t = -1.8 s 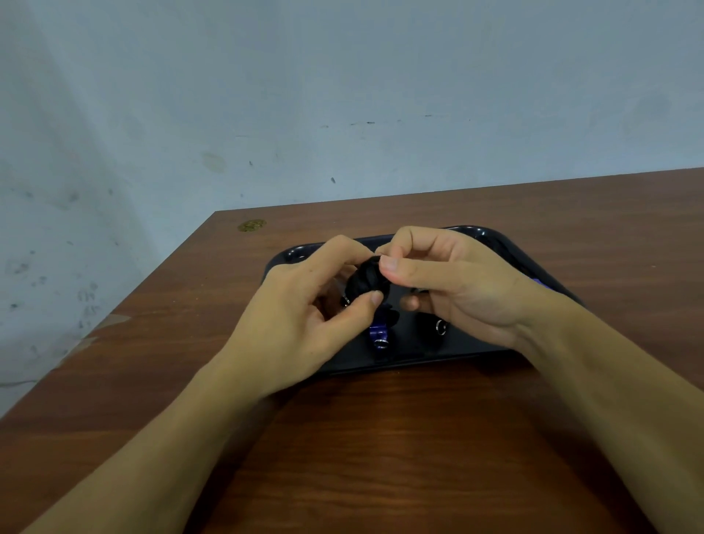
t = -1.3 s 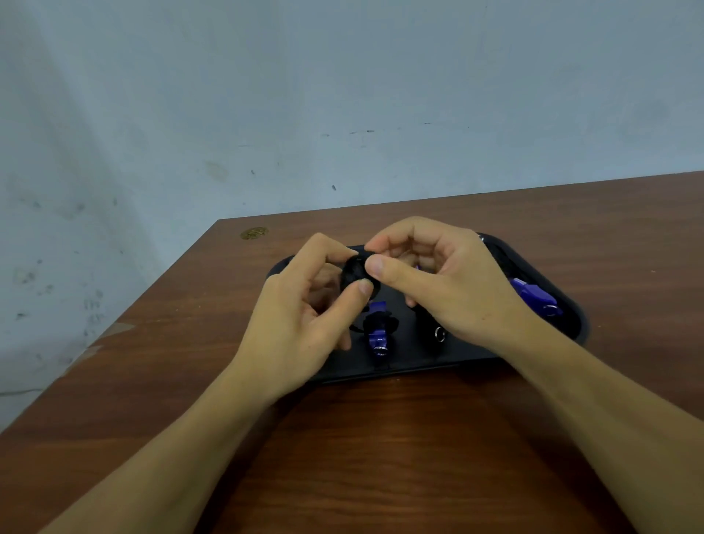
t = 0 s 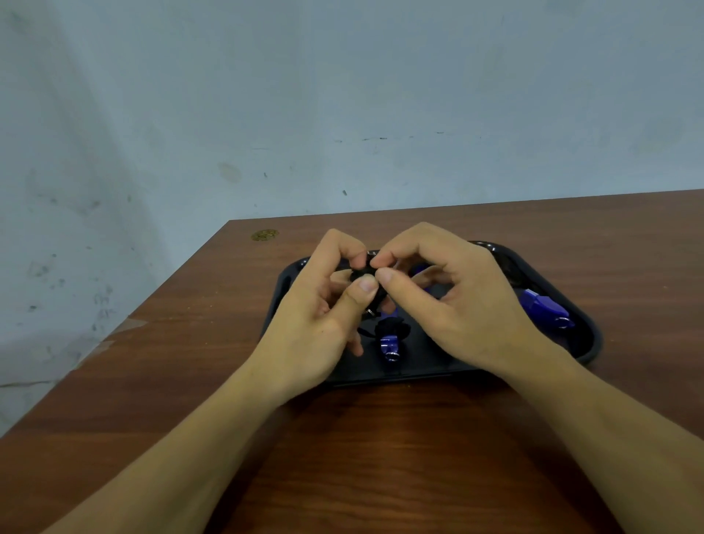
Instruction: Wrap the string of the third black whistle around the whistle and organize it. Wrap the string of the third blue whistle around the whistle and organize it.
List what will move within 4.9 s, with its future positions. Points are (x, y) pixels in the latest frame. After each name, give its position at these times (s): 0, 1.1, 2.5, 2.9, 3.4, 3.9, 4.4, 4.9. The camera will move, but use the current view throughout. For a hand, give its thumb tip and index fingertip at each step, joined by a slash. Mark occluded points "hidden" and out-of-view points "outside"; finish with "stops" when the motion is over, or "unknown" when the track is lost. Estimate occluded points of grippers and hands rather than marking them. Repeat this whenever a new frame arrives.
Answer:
black whistle with black cord: (368, 286) (366, 261) (370, 245) (486, 276) (489, 316) (497, 329) stops
blue whistle with black cord: (544, 310) (544, 310) (544, 310) (544, 310) (544, 310) (556, 306) (520, 201) (459, 67)
left hand: (369, 276)/(364, 272) (353, 255)/(348, 250) (336, 248)/(337, 251) (366, 258)/(366, 267) (367, 263)/(365, 270) (370, 270)/(371, 274) (406, 234)/(410, 254) (412, 139)/(412, 179)
right hand: (382, 272)/(376, 262) (363, 289)/(374, 244) (374, 268)/(379, 224) (484, 290)/(483, 264) (479, 319)/(488, 295) (526, 299)/(528, 287) (477, 235)/(464, 201) (446, 157)/(436, 142)

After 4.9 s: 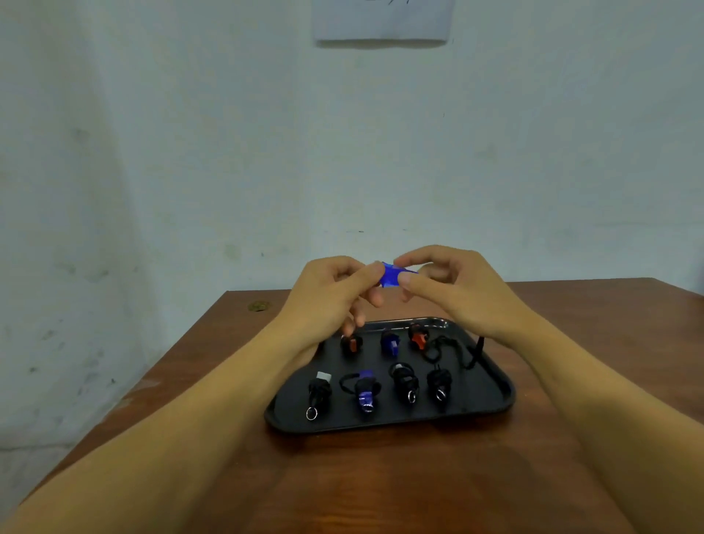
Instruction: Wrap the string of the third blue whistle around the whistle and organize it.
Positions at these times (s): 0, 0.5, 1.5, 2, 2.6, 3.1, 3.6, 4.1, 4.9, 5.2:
blue whistle with black cord: (392, 275) (331, 212) (366, 251) (334, 299) (376, 304) (358, 307) (372, 336) (354, 312) (368, 337) (356, 320)
left hand: (380, 264)/(381, 285) (320, 226)/(332, 230) (348, 262)/(358, 265) (333, 302)/(328, 302) (361, 316)/(353, 317) (340, 319)/(340, 319) (353, 341)/(350, 341) (344, 324)/(339, 326) (350, 343)/(349, 341) (347, 333)/(344, 332)
right hand: (399, 275)/(394, 265) (434, 237)/(429, 263) (392, 285)/(378, 295) (346, 324)/(353, 336) (366, 295)/(362, 304) (364, 331)/(354, 335) (372, 321)/(375, 330) (360, 330)/(353, 339) (374, 315)/(374, 332) (364, 326)/(359, 342)

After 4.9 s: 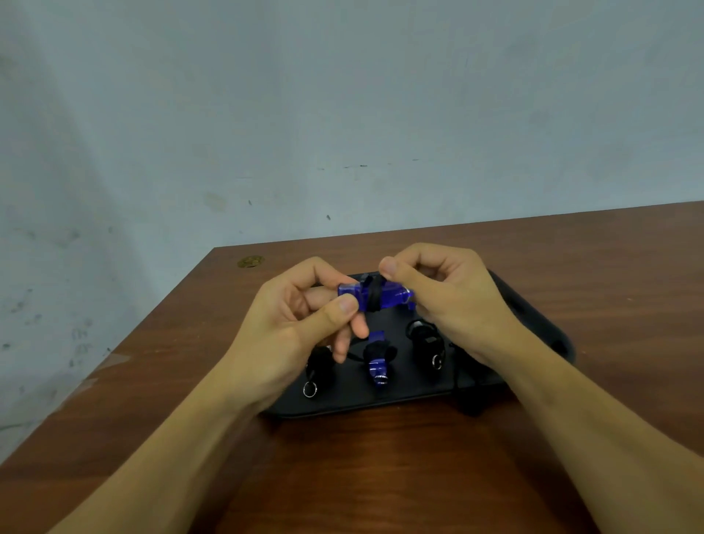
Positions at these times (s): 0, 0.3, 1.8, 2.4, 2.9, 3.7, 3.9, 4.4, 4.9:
blue whistle with black cord: (376, 295) (355, 270) (334, 279) (352, 297) (334, 289) (345, 299) (352, 301) (350, 309) (353, 315)
left hand: (352, 301)/(351, 299) (348, 287)/(343, 288) (318, 285)/(315, 287) (347, 301)/(342, 298) (361, 295)/(356, 245) (348, 308)/(354, 282) (355, 308)/(361, 284) (356, 321)/(362, 292) (358, 324)/(364, 299)
right hand: (385, 261)/(386, 284) (371, 277)/(366, 299) (347, 306)/(340, 310) (370, 268)/(358, 272) (367, 276)/(335, 278) (368, 308)/(350, 285) (372, 311)/(361, 288) (382, 329)/(370, 303) (381, 321)/(380, 308)

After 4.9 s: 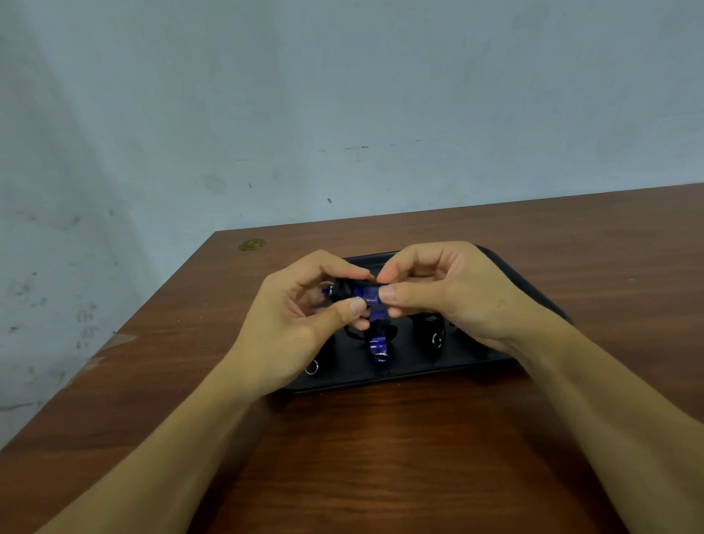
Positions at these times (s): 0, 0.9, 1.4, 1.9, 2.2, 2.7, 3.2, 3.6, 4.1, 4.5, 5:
black whistle with black cord: hidden hidden hidden (492, 323) (492, 323) (492, 323) (492, 323) (492, 323) (481, 323) (481, 320) (481, 313)
blue whistle with black cord: (353, 292) (339, 276) (345, 277) (334, 272) (347, 267) (381, 242) (481, 263) (488, 280) (495, 283) stops
left hand: (358, 302)/(364, 277) (344, 276)/(334, 266) (340, 268)/(345, 258) (328, 271)/(342, 261) (338, 267)/(337, 235) (391, 247)/(394, 212) (443, 277)/(446, 275) (481, 295)/(471, 287) (475, 321)/(489, 297) (484, 314)/(479, 300) (499, 308)/(469, 312)
right hand: (382, 297)/(381, 285) (361, 278)/(353, 266) (361, 279)/(351, 266) (353, 278)/(348, 271) (369, 264)/(365, 232) (399, 243)/(387, 226) (489, 254)/(487, 251) (500, 284)/(492, 275) (522, 272)/(508, 268) (509, 281)/(493, 278) (490, 301)/(471, 299)

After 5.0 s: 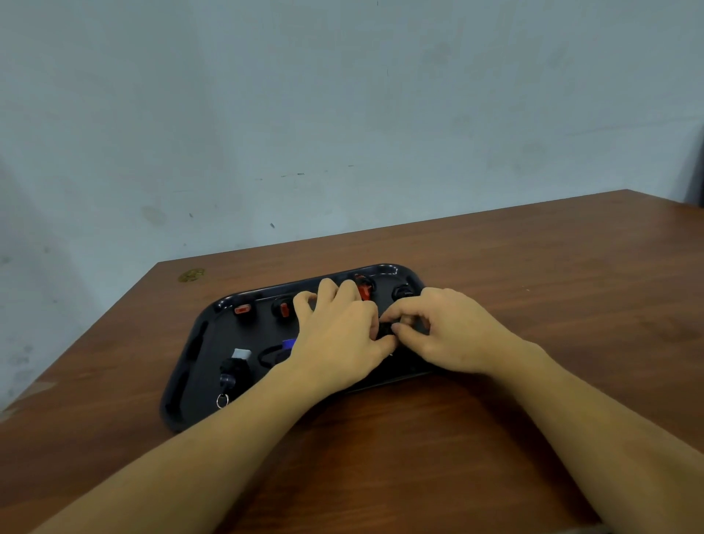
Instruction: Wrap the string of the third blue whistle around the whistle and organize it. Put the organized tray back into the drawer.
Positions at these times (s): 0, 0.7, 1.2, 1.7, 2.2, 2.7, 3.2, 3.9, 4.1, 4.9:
black plastic tray: (315, 338) (315, 338) (317, 336) (313, 436) outside hidden outside hidden hidden hidden
left hand: (399, 329)/(373, 335) (257, 315)/(251, 321) (190, 361)/(190, 364) (124, 481)/(133, 469) outside unknown
right hand: (392, 323)/(377, 322) (425, 290)/(407, 270) (425, 297)/(427, 292) (470, 357)/(464, 349) outside outside outside unknown

